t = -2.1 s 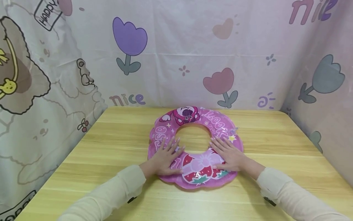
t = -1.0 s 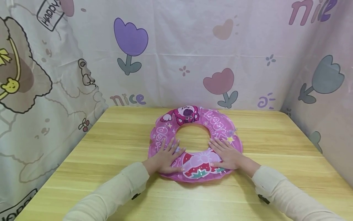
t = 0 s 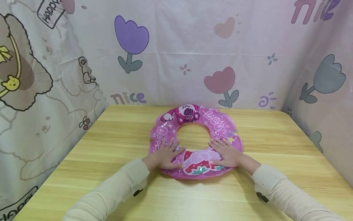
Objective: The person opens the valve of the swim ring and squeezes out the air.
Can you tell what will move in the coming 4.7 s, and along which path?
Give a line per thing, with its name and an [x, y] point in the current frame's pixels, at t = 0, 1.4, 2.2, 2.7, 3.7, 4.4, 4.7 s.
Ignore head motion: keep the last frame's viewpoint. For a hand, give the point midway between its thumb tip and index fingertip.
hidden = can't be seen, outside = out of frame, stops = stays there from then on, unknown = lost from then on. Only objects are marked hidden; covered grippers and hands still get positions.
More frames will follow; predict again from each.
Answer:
left hand: [182, 158] [195, 164] unknown

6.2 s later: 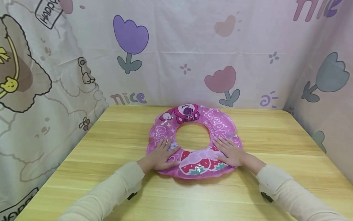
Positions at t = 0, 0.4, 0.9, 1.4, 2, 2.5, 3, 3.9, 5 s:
right hand: [212, 149] [212, 149] [211, 150] [198, 158] [194, 168] [195, 169] [197, 169] [201, 162] [209, 158]

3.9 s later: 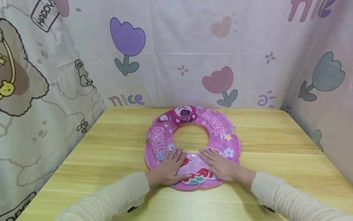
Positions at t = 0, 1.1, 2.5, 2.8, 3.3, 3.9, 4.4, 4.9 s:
left hand: [185, 164] [176, 162] [176, 154] [175, 157] [177, 161] [185, 168] [196, 172] [188, 163]
right hand: [199, 162] [208, 159] [197, 165] [200, 166] [211, 159] [220, 149] [219, 143] [212, 149]

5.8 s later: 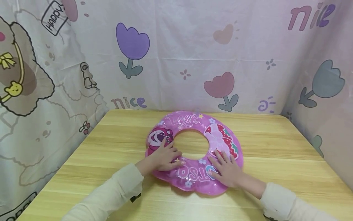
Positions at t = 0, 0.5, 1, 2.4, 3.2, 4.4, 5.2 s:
left hand: [179, 161] [185, 164] [193, 169] [189, 176] [188, 172] [188, 173] [184, 164]
right hand: [206, 165] [214, 155] [217, 152] unknown

